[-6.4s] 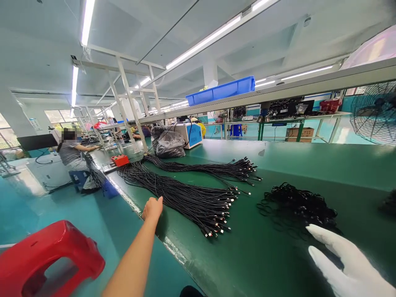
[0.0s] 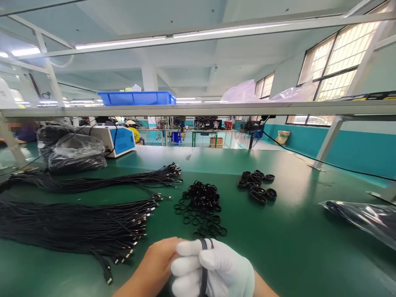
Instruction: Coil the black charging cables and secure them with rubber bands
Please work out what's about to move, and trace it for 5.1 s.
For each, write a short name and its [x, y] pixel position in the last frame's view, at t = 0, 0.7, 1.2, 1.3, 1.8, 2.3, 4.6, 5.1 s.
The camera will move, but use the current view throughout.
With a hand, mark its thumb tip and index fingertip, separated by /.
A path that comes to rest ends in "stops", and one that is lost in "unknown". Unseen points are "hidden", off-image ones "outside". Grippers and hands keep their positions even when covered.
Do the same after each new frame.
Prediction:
black charging cable: [204, 262] [198, 269] [199, 267] [201, 255] [196, 265] [193, 279] [212, 292] [194, 291]
left hand: [183, 248]/[190, 256] [184, 274]/[182, 273] [175, 257]/[180, 268] [172, 256]/[178, 264] [190, 278]/[183, 273] [178, 241]/[183, 240] [196, 281]/[210, 276] [179, 277]/[197, 277]

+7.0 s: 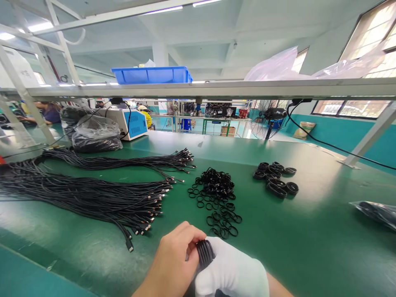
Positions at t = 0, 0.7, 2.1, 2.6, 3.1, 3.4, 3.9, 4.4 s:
black charging cable: [205, 255] [207, 251] [217, 225] [217, 229] [207, 235] [214, 230] [220, 240] [221, 233]
black rubber band: hidden hidden hidden [205, 232] [203, 231] [202, 230] [209, 258] hidden
right hand: [195, 292]/[200, 283] [196, 283]/[196, 278] [215, 234]/[215, 224] [208, 249]/[200, 216] [198, 247]/[203, 208] [209, 258]/[204, 230] [221, 276]/[209, 232] [222, 259]/[206, 225]

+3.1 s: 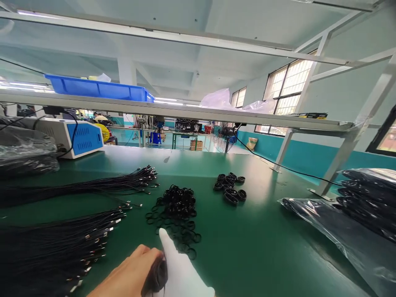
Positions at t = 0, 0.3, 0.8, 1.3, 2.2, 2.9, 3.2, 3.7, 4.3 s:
black charging cable: [158, 276] [164, 267] [165, 280] [169, 269] [154, 267] [153, 274] [152, 279] [150, 281] [149, 275]
black rubber band: [151, 272] [149, 272] outside hidden hidden hidden hidden hidden hidden
left hand: outside/[163, 275] [146, 255]/[151, 270] [143, 296]/outside [162, 265]/[155, 265] [151, 249]/[151, 259] [153, 269]/[149, 281] [138, 279]/[157, 258] [138, 271]/[154, 263] [145, 258]/[152, 247]
right hand: [146, 296]/[159, 239] outside/[153, 270] outside/[155, 273] outside/[154, 263] [148, 281]/[146, 255] outside/[144, 276] outside/[139, 281] outside/[135, 282] [161, 260]/outside

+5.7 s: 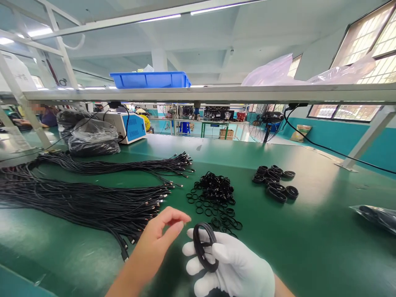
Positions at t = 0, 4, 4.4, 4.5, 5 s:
black charging cable: hidden [175, 253] [210, 260] [207, 253] [216, 250]
left hand: [186, 224]/[193, 223] [164, 241]/[168, 244] [203, 253]/[211, 259] [207, 252]/[214, 259] [214, 239]/[219, 254]

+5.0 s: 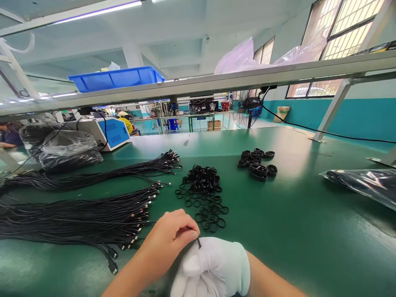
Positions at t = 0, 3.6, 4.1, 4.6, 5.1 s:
black charging cable: [198, 241] [208, 239] [196, 251] [199, 249] [192, 254]
left hand: [194, 231]/[200, 244] [181, 236]/[188, 246] [183, 256]/[182, 258] [176, 250]/[183, 259] [187, 266]/[179, 259]
right hand: [190, 268]/[174, 289] [212, 232]/[202, 231] [187, 251]/[177, 249] unknown

